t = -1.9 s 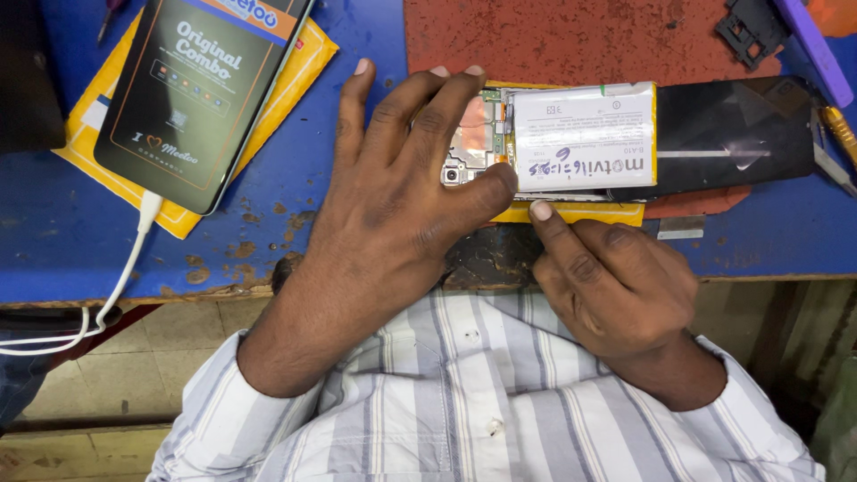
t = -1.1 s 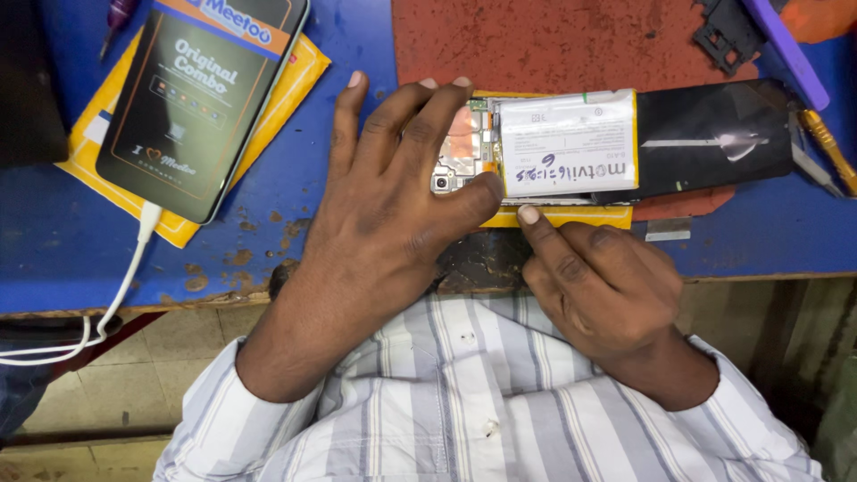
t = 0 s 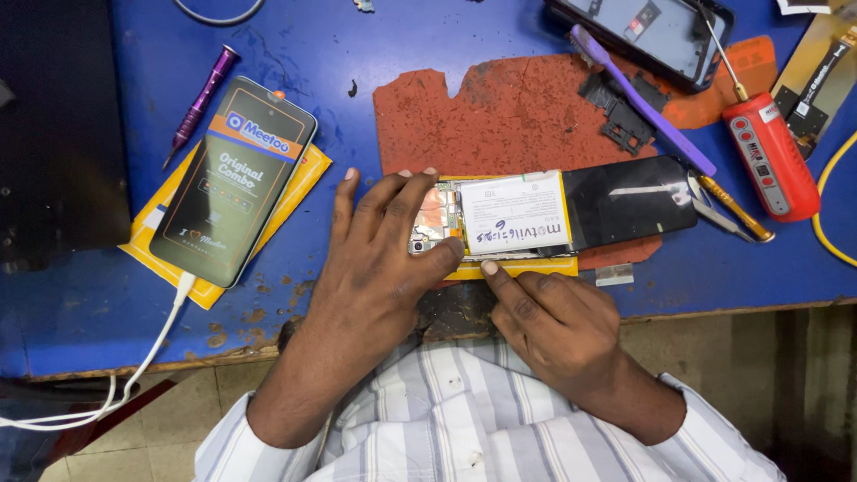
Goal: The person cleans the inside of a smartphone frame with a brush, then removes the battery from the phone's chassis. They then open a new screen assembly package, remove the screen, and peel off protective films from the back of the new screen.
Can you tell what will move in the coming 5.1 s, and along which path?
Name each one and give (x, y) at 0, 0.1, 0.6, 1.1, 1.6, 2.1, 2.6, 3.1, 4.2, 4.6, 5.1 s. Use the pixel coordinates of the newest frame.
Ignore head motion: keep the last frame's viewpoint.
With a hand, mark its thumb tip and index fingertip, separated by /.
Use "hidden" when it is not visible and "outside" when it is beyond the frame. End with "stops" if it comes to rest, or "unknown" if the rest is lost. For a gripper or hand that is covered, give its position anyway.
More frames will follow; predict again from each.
left hand: (416, 276)/(452, 245) (417, 277)/(451, 247) (419, 281)/(452, 245) (421, 275)/(452, 245) (420, 272)/(451, 248) (419, 275)/(450, 247) (422, 276)/(451, 247) (421, 272)/(450, 249) (416, 278)/(422, 238) (438, 279)/(420, 210) (432, 275)/(410, 215)
right hand: (502, 297)/(492, 262) (501, 297)/(492, 263) (499, 298)/(491, 262) (499, 297)/(491, 264) (502, 297)/(492, 264) (498, 297)/(490, 263) (500, 296)/(490, 263) (502, 294)/(492, 261) (756, 235)/(716, 209) (778, 134)/(627, 150) (749, 160)/(607, 168)

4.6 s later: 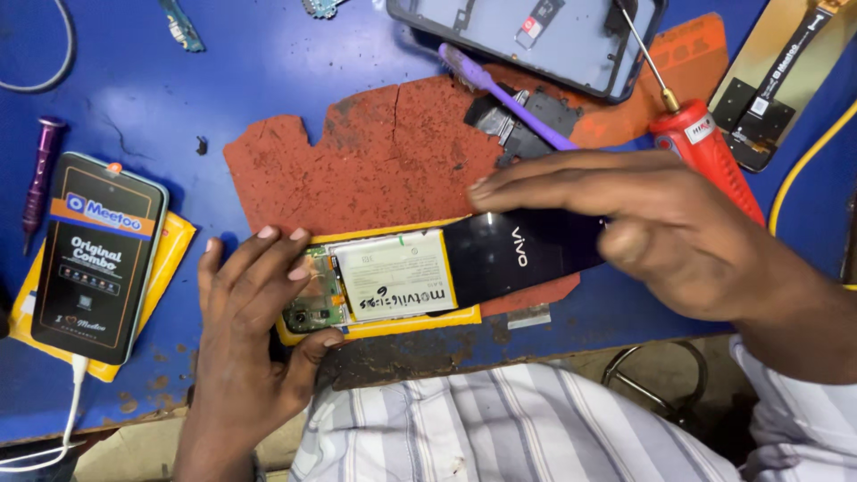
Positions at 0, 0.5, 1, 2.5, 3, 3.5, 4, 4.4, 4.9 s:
white phone battery with yellow edges: (394, 276) (394, 276) (394, 276) (385, 299) (405, 286) (408, 278) (395, 274) stops
left hand: (342, 328)/(303, 268) (336, 324)/(295, 273) (337, 324)/(292, 270) (388, 322)/(372, 286) (401, 322)/(383, 272) (400, 318)/(390, 260) (290, 290)/(268, 272) (330, 276)/(319, 262) (329, 268)/(319, 256)
right hand: (625, 241)/(510, 201) (608, 255)/(505, 209) (552, 306)/(434, 252) (549, 301)/(425, 243) (640, 238)/(489, 191) (633, 243)/(513, 191) (632, 137)/(603, 114) (558, 189)/(557, 178) (426, 317)/(394, 248)

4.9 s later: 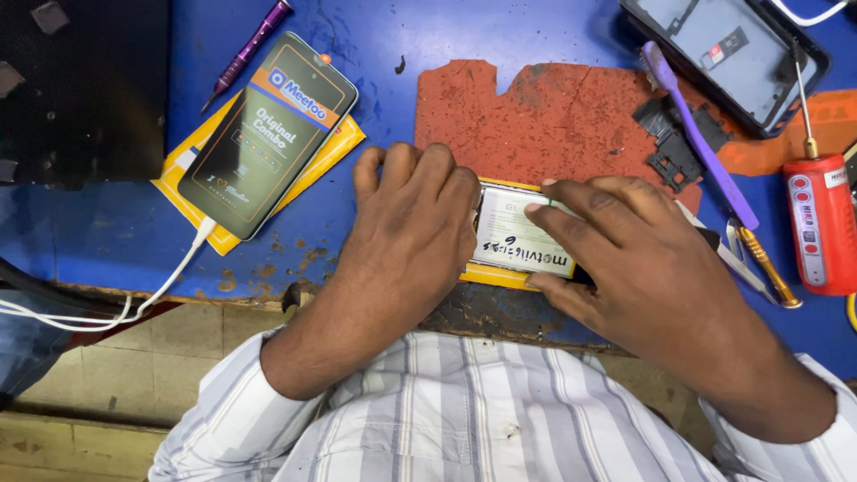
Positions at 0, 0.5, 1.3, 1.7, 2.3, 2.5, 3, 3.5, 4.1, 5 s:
white phone battery with yellow edges: (528, 233) (551, 223) (547, 112) stops
open phone chassis with circuit board: (501, 229) (501, 229) (501, 229) (501, 229) (504, 225) (462, 144) (447, 82) stops
phone screen with yellow backing and orange flex cable: (632, 257) (632, 257) (632, 257) (611, 250) (772, 191) (706, 201) (579, 242) (524, 261) (527, 294) (520, 297)
small piece of black tape: hidden hidden hidden hidden outside (805, 118) (623, 174) (555, 196) (570, 226) (569, 235)
left hand: (466, 213)/(466, 198) (446, 213)/(443, 196) (459, 246)/(462, 226) (462, 243)/(458, 224) (482, 270)/(498, 198) (460, 205)/(449, 131) (542, 223)/(540, 149) (557, 231)/(551, 200) (565, 257)/(558, 219) (562, 269)/(558, 227)
right hand: (537, 283)/(537, 210) (564, 271)/(571, 190) (592, 185)/(607, 108) (597, 298)/(609, 207) outside/(794, 139) outside/(733, 114) (593, 250)/(626, 156) (605, 247)/(654, 190) (585, 235)/(615, 223) (588, 261)/(609, 241)

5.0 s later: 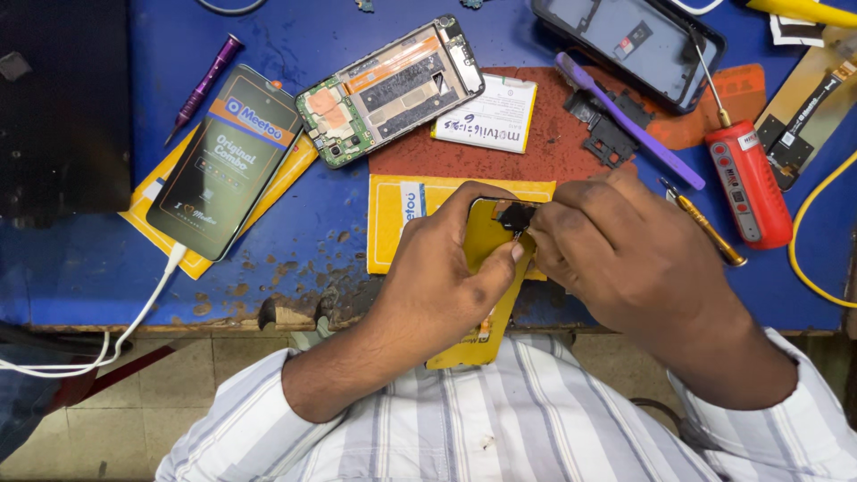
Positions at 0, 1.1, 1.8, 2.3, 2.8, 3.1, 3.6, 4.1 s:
phone screen with yellow backing and orange flex cable: (482, 281) (486, 285) (481, 291) (479, 299) (482, 299) (481, 298) (483, 304) (473, 300)
small piece of black tape: (517, 216) (522, 223) (518, 228) hidden hidden hidden (540, 248) (539, 242)
left hand: (516, 248)/(509, 211) (516, 256)/(514, 220) (518, 263)/(518, 217) (514, 275)/(515, 223) (522, 274)/(518, 231) (528, 276)/(522, 238) (537, 284)/(536, 244) (523, 274)/(532, 232)
right hand: (537, 238)/(551, 214) (549, 236)/(566, 219) (533, 255)/(528, 226) (527, 271)/(526, 226) (541, 263)/(543, 230) (541, 262)/(549, 228) (553, 252)/(554, 233) (561, 243)/(566, 228)

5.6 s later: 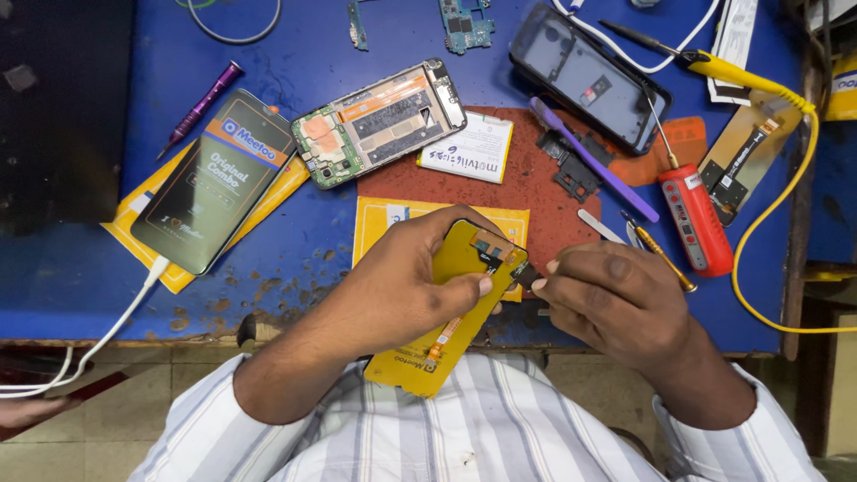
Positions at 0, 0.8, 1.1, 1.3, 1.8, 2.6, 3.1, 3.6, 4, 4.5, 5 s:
phone screen with yellow backing and orange flex cable: (445, 309) (452, 303) (461, 306) (464, 304) (470, 306) (464, 306) (471, 310) (473, 307) (477, 301) stops
small piece of black tape: (530, 277) (553, 254) (557, 255) hidden hidden hidden hidden hidden hidden hidden hidden
left hand: (489, 284)/(502, 254) (485, 276)/(489, 244) (481, 274)/(493, 239) (470, 276)/(492, 231) (491, 272)/(503, 239) (482, 263)/(501, 235) (485, 266)/(512, 241) (483, 260)/(511, 220) (478, 238)/(519, 198) (478, 234)/(523, 200) (465, 232)/(519, 197)
right hand: (539, 287)/(549, 280) (557, 257)/(567, 238) (567, 258)/(577, 249) (542, 272)/(553, 259) (499, 286)/(521, 273) (504, 267)/(507, 238) (502, 260)/(520, 251) (499, 256)/(516, 240) (503, 245)/(514, 239) (506, 237)/(523, 228) (525, 227)/(539, 210)

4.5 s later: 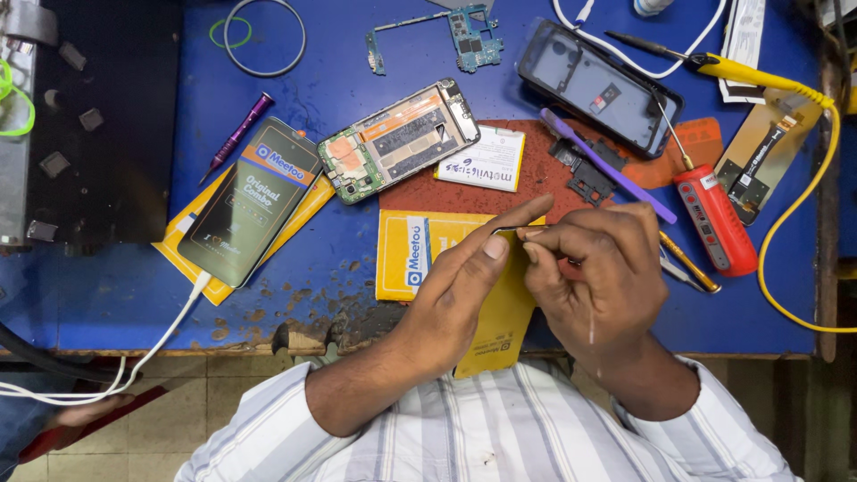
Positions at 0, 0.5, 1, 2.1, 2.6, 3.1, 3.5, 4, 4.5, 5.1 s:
phone screen with yellow backing and orange flex cable: (501, 303) (496, 298) (496, 315) (450, 250) (434, 226) (436, 229) (451, 238) (473, 259) (463, 256) (466, 256)
left hand: (496, 240)/(539, 206) (483, 238)/(535, 203) (476, 242)/(533, 211) (374, 189)/(441, 136) (407, 208)/(376, 122) (449, 259)/(384, 128) (477, 262)/(400, 145) (501, 299)/(449, 180) (505, 293)/(451, 190) (510, 301)/(447, 194)
right hand: (524, 242)/(540, 233) (541, 232)/(555, 215) (552, 214)/(540, 200) (539, 274)/(560, 238) (481, 322)/(490, 263) (531, 287)/(507, 261) (520, 287)/(511, 242) (481, 298)/(487, 216) (476, 291)/(478, 232) (518, 257)/(511, 222)

